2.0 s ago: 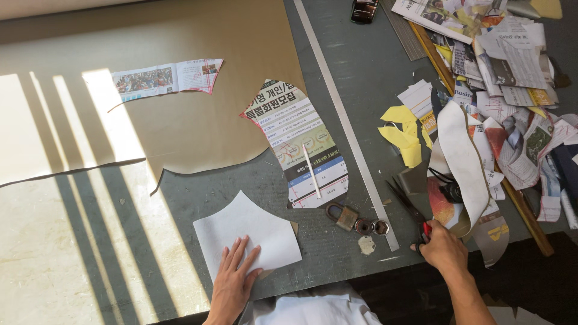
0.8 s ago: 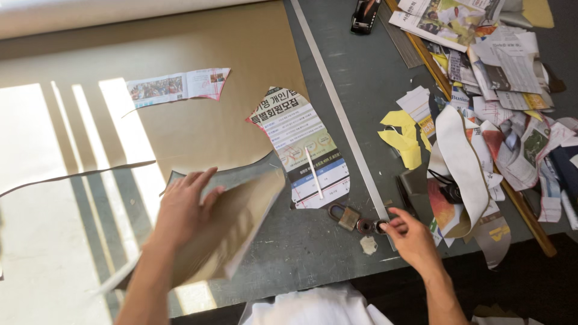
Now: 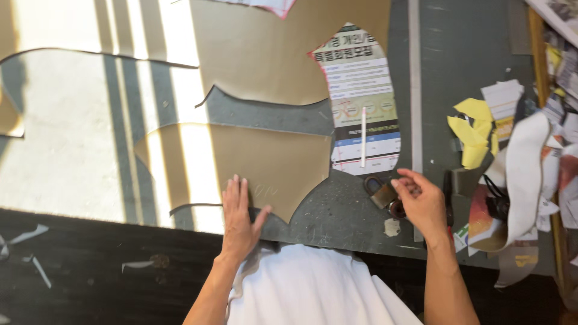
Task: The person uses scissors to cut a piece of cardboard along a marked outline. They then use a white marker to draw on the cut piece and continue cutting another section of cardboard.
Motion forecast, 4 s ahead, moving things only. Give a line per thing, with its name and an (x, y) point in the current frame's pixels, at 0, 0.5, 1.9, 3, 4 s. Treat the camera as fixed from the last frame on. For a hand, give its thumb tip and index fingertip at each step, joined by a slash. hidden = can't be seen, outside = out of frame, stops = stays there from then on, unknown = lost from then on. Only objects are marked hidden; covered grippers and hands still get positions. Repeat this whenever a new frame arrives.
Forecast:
cut tan piece with white backing: (237, 168) (233, 166) (256, 172) hidden hidden
white marker: (364, 137) (359, 120) (262, 196) (457, 243) (410, 90)
wide newspaper pattern with Korean headline: (359, 101) (359, 101) (359, 101) (359, 101) (370, 119)
left hand: (268, 209)/(243, 181) (158, 196)/(151, 185) (272, 225)/(276, 205) (265, 200)/(257, 173) (259, 194)/(250, 179)
right hand: (395, 184)/(399, 171) (351, 137)/(361, 120) (251, 209)/(271, 179) (441, 237)/(440, 232) (389, 105)/(402, 98)

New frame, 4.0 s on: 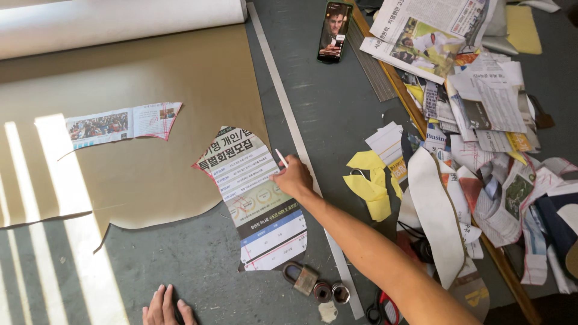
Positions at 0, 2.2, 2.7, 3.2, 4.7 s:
white marker: (283, 160) (549, 99) (439, 121) (333, 214) (312, 215)
wide newspaper pattern with Korean headline: (255, 197) (499, 128) (480, 112) stops
right hand: (270, 178)/(282, 167) (537, 103)/(548, 98) (438, 134)/(437, 122) (331, 206)/(320, 201) (297, 218)/(294, 203)

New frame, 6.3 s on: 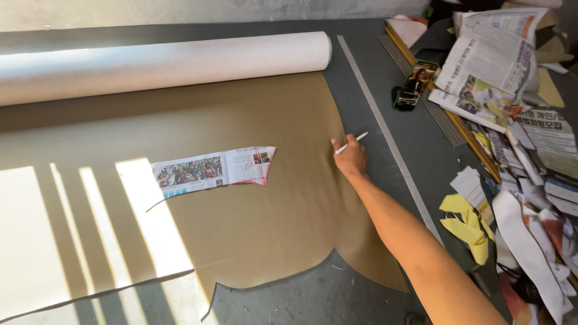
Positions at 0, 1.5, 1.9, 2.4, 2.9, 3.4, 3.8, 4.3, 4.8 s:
white marker: (351, 144) (398, 186) (416, 249) outside (459, 316) outside outside outside outside
narrow newspaper pattern with red lines: (213, 170) (213, 170) (213, 170) (214, 201) (247, 261) outside outside outside outside
large tan sheet on a white roll: (190, 181) (92, 229) (153, 211) (196, 197) stops
right hand: (335, 140)/(347, 137) (377, 187)/(382, 187) (403, 238)/(401, 235) outside (440, 314)/(433, 302) outside outside/(394, 316) outside/(388, 315) outside/(359, 324)

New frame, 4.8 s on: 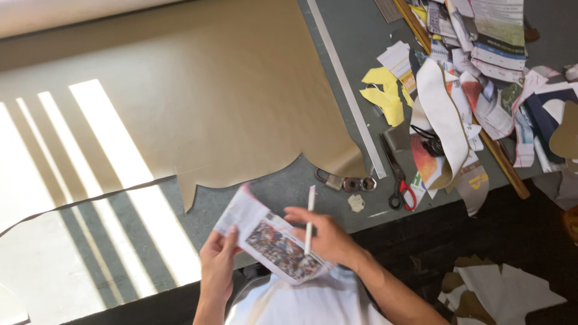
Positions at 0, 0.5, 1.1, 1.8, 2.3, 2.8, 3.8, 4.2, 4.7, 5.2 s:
white marker: (310, 221) (367, 192) (358, 204) (352, 201) (370, 184) (237, 182) (40, 234) (17, 265) (32, 262) (35, 252)
narrow newspaper pattern with red lines: (271, 239) (197, 243) (202, 243) (205, 239) (114, 274) (64, 302) outside outside outside outside
brass padlock: (331, 180) (335, 196) (334, 199) (331, 195) (334, 185) (176, 202) outside stops
dark metal socket: (351, 184) (353, 200) hidden hidden hidden hidden outside stops
shiny silver socket: (368, 184) (359, 219) hidden hidden (348, 219) (202, 229) outside stops
left hand: (234, 231)/(239, 224) (163, 258)/(160, 252) (174, 258)/(162, 255) (180, 249)/(168, 248) (88, 290)/(31, 294) outside/(30, 316) outside outside outside outside
right hand: (296, 232)/(293, 212) (347, 206)/(351, 189) (341, 214)/(339, 201) (333, 209)/(343, 185) (341, 185)/(353, 173) (216, 200)/(219, 181) (36, 247)/(25, 225) (1, 294)/(8, 247) (15, 290)/(27, 244) (19, 283)/(26, 237)

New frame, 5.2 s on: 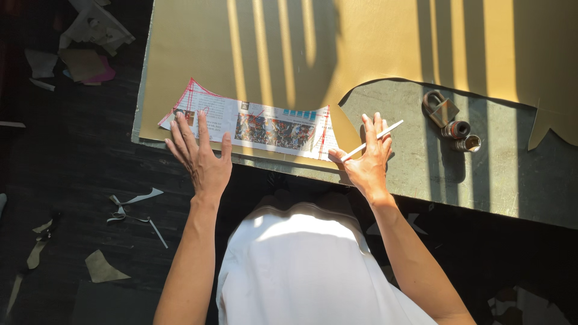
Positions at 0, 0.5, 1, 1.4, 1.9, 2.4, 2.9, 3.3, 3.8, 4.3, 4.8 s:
white marker: (372, 141) (383, 135) (392, 144) (391, 145) (390, 143) (390, 143) (387, 141) (390, 139) (391, 137) (389, 141) (392, 151)
narrow newspaper pattern with red lines: (253, 126) (257, 124) (270, 127) (268, 127) (267, 128) (266, 127) (263, 126) (264, 125) (267, 126) (269, 129) (276, 133)
left hand: (229, 137)/(202, 115) (211, 137)/(199, 116) (180, 142)/(188, 118) (178, 141)/(187, 119) (180, 143)/(187, 120) (178, 143)/(186, 120) (176, 142)/(184, 120) (177, 145)/(186, 123) (184, 149)/(186, 125) (204, 134)/(187, 122) (343, 162)/(342, 142)
right hand: (330, 154)/(363, 118) (343, 158)/(370, 117) (350, 164)/(378, 124) (348, 165)/(376, 125) (348, 166)/(375, 125) (347, 165)/(374, 124) (345, 164)/(374, 123) (348, 161)/(377, 119) (349, 161)/(378, 118) (349, 162)/(375, 121) (355, 170)/(384, 131)

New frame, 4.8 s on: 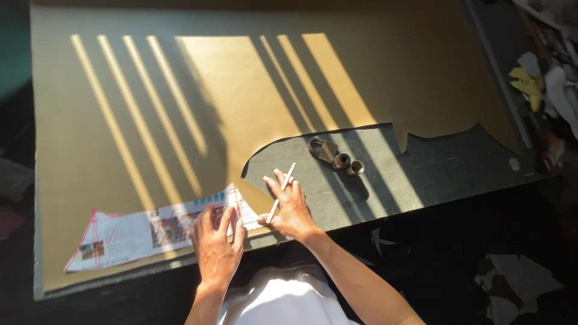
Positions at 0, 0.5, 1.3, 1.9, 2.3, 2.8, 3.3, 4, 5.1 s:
white marker: (281, 192) (336, 149) (202, 194) (240, 160) (343, 144) (341, 143) (340, 141) (325, 142) (197, 190)
narrow newspaper pattern with red lines: (161, 231) (167, 234) (140, 226) (152, 219) (151, 221) (149, 219) (149, 219) (150, 219) (120, 224)
brass padlock: (323, 150) (324, 151) (192, 207) (151, 217) stops
dark metal socket: (341, 161) (341, 161) (341, 161) (341, 161) (329, 147) (328, 146) (328, 143) (310, 141) (191, 203)
left hand: (240, 225)/(230, 208) (251, 229)/(236, 210) (244, 218)/(223, 200) (239, 216)/(219, 194) (246, 217)/(215, 192) (245, 221)/(225, 197) (244, 222)/(225, 199) (248, 226)/(250, 211) (93, 240)/(30, 238)
right hand: (259, 224)/(266, 179) (318, 163)/(325, 141) (194, 226)/(178, 189) (227, 186)/(220, 161) (326, 155)/(325, 137) (326, 152)/(324, 133) (325, 151)/(324, 131) (308, 151)/(309, 133) (193, 212)/(172, 187)

